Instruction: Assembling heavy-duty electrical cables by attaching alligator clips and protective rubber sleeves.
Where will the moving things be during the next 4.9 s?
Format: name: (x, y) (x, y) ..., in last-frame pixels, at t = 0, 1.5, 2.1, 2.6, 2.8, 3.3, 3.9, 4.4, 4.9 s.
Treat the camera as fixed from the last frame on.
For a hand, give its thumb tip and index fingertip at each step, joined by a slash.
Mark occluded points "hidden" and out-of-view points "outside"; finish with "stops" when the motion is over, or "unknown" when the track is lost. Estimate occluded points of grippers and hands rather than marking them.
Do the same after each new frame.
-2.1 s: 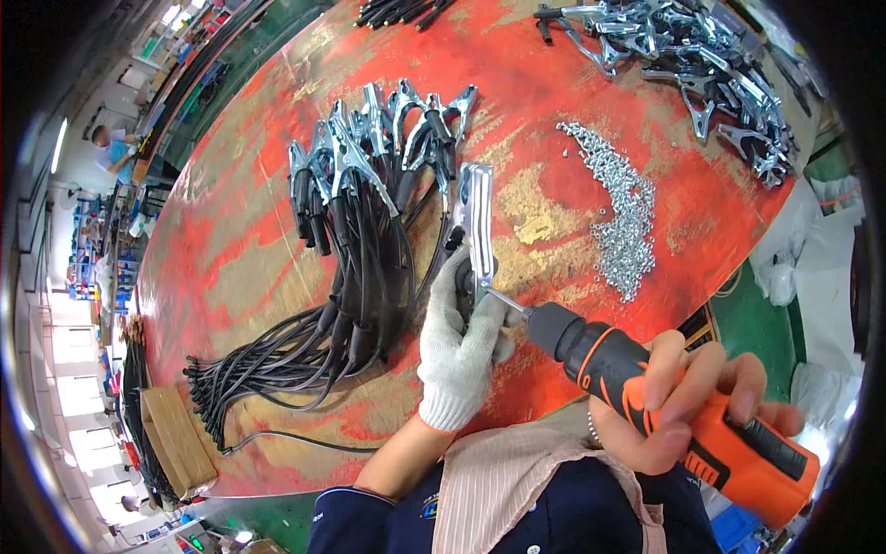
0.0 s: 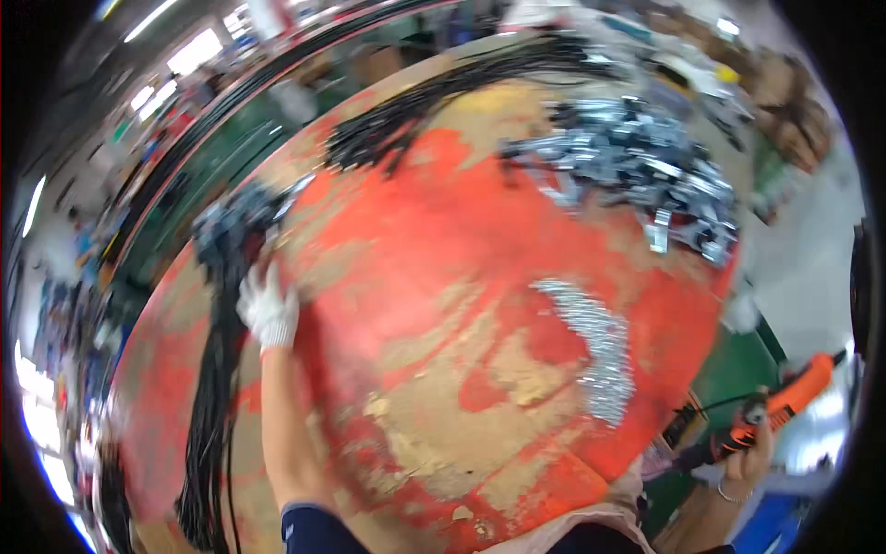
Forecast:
bunch of black cables with alligator clips: (221, 339) (214, 374) (214, 374) (220, 418) (229, 423) (217, 368) (176, 382) stops
left hand: (290, 295)/(272, 270) outside outside (249, 553)/(218, 543) (233, 541)/(206, 528) (160, 444)/(151, 435) outside outside outside
right hand: (755, 414)/(771, 382) (695, 372)/(720, 363) (655, 361)/(672, 328) (306, 505)/(274, 500) (289, 511)/(263, 492) (291, 511)/(274, 493) (284, 487)/(266, 471) outside outside

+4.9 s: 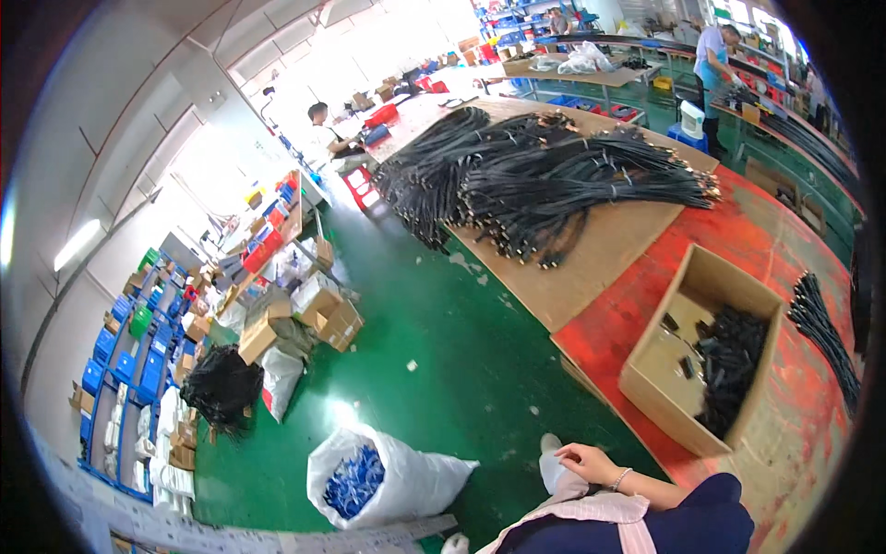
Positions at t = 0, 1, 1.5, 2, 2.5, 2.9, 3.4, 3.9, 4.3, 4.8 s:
bundle of black cables with copper lugs: hidden (482, 163) (482, 163) (480, 164) (470, 152) (419, 157) (406, 185) (390, 221) (344, 261) (285, 257)
bundle of black cables with copper lugs: hidden hidden hidden (478, 137) (478, 137) (478, 137) (513, 146) (428, 131) (409, 165) (381, 182)
left hand: (461, 536)/(460, 535) (364, 338)/(366, 341) (374, 320)/(374, 323) (366, 253)/(366, 256) (388, 180)/(391, 180) (442, 138)/(448, 135) (511, 159)/(511, 152) (421, 147)/(428, 146) (385, 182)/(403, 185) (363, 190)/(382, 202)
right hand: (563, 464)/(558, 456) (491, 262)/(493, 259) (454, 155)/(455, 156) (475, 146)/(492, 150) (462, 133)/(470, 134) (401, 129)/(412, 123) unknown

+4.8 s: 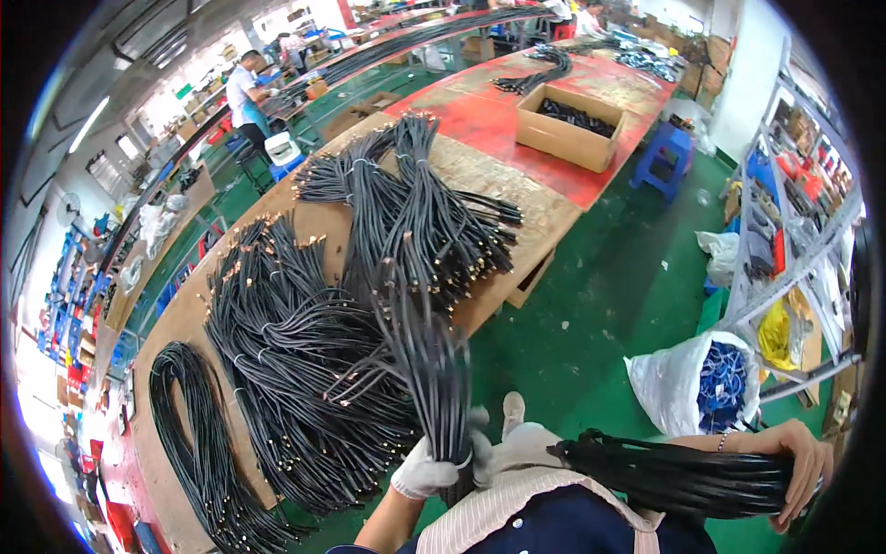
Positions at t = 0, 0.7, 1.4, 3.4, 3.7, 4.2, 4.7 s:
bundle of black cables with copper lugs: (741, 482) (792, 369) (769, 223) hidden (726, 109) (725, 102) (721, 89)
bundle of black cables with copper lugs: (443, 409) (675, 253) (679, 102) (642, 28) (633, 61) (635, 102) (640, 106)
left hand: (455, 479)/(482, 421) (683, 285)/(680, 276) (684, 101)/(690, 110) (651, 28)/(645, 30) (646, 60)/(638, 57) (643, 97)/(631, 94) (616, 92)/(609, 90)

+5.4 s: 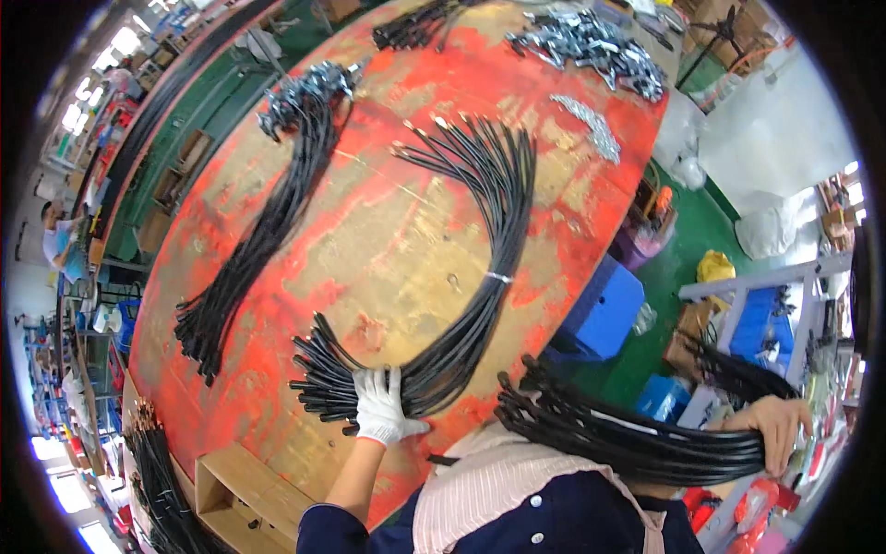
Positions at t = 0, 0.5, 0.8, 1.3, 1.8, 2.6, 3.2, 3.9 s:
bundle of black cables with copper lugs: (706, 454) (716, 434) (726, 451) (696, 302) (455, 331) (468, 357) (514, 300) (488, 301)
bundle of black cables with copper lugs: (491, 291) (471, 279) (459, 269) stops
left hand: (426, 423)/(390, 367) (370, 369)/(349, 328) (519, 358)/(523, 322) (502, 405)/(519, 411) (347, 429)/(347, 432) (412, 445)/(420, 425) (451, 410)/(427, 371) (399, 420)/(369, 396)
right hand: (798, 445)/(804, 437) (799, 424)/(817, 333) (824, 419)/(848, 337) (792, 125)/(756, 105) (442, 340)/(441, 335) (544, 316)/(501, 285) (531, 246)/(580, 240) (516, 225)/(529, 201)

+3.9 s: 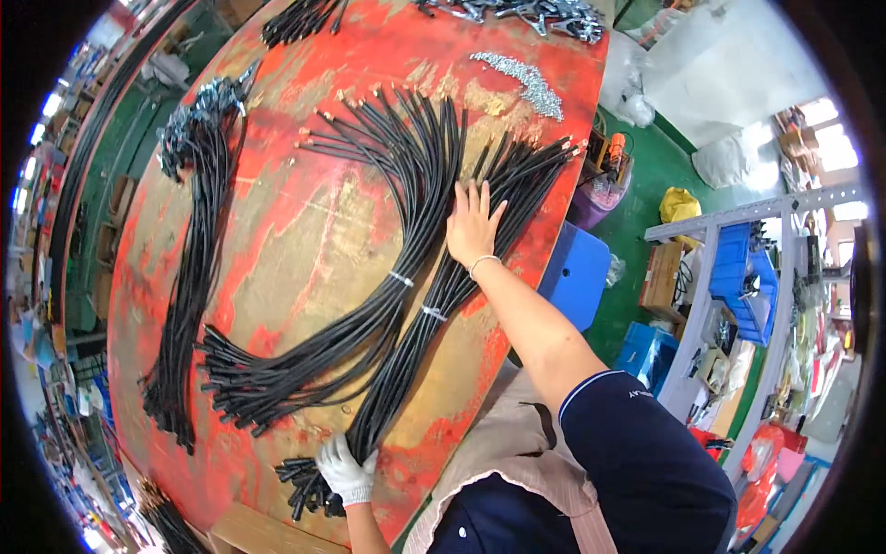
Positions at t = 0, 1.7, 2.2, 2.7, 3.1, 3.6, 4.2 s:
bundle of black cables with copper lugs: (435, 313) (437, 315) (446, 303) (460, 283) stops
bundle of black cables with copper lugs: (397, 284) (397, 284) (397, 284) (414, 216) (411, 259) (378, 195) (404, 179)
left hand: (373, 452)/(336, 436) (337, 504)/(316, 501) (406, 313)/(362, 284) (458, 190)/(393, 159) (429, 263)/(397, 215) (398, 194)/(373, 157) (450, 140)/(430, 105)
right hand: (452, 215)/(462, 184) (460, 202)/(482, 164) (475, 199)/(489, 171) (474, 209)/(485, 179) (477, 209)/(486, 179) stops

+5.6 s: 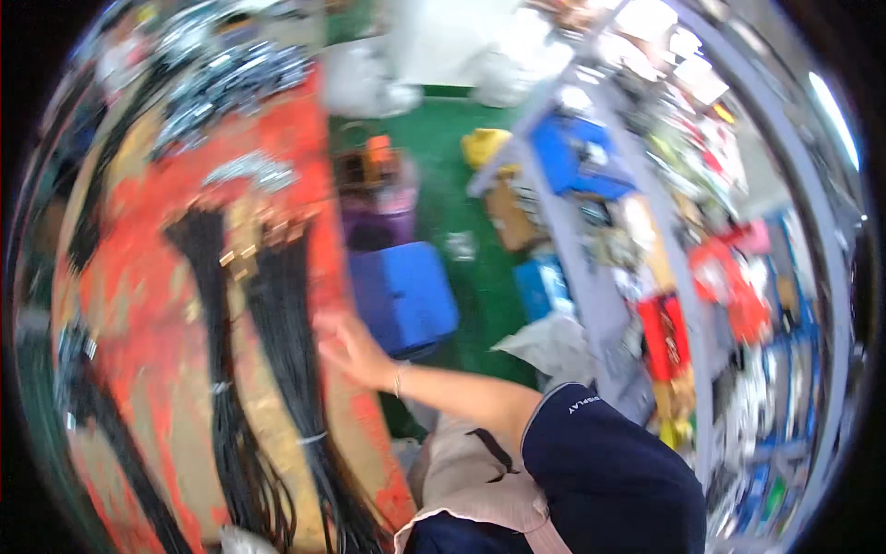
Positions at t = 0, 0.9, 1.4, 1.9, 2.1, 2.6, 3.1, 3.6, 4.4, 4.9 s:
blue-handled cutting pliers: hidden (721, 427) (754, 399) (462, 440) (402, 459) (237, 350) (233, 358) (235, 360) (324, 398) (316, 408)
left hand: (227, 527)/(222, 530) (395, 405)/(371, 401) (470, 404)/(453, 392) (480, 478)/(458, 467) (436, 491)/(420, 482) (285, 455)/(289, 441) (236, 385)/(248, 374) (242, 388)/(253, 390) (344, 496)/(350, 498) (363, 503)/(376, 506)
right hand: (330, 348)/(326, 324) (714, 431)/(716, 435) (744, 402)/(746, 403) (479, 480)/(449, 459) (419, 487)/(396, 477) (255, 349)/(238, 338) (239, 347)/(227, 348) (235, 354)/(233, 343) (335, 385)/(315, 391) (318, 389)/(303, 401)

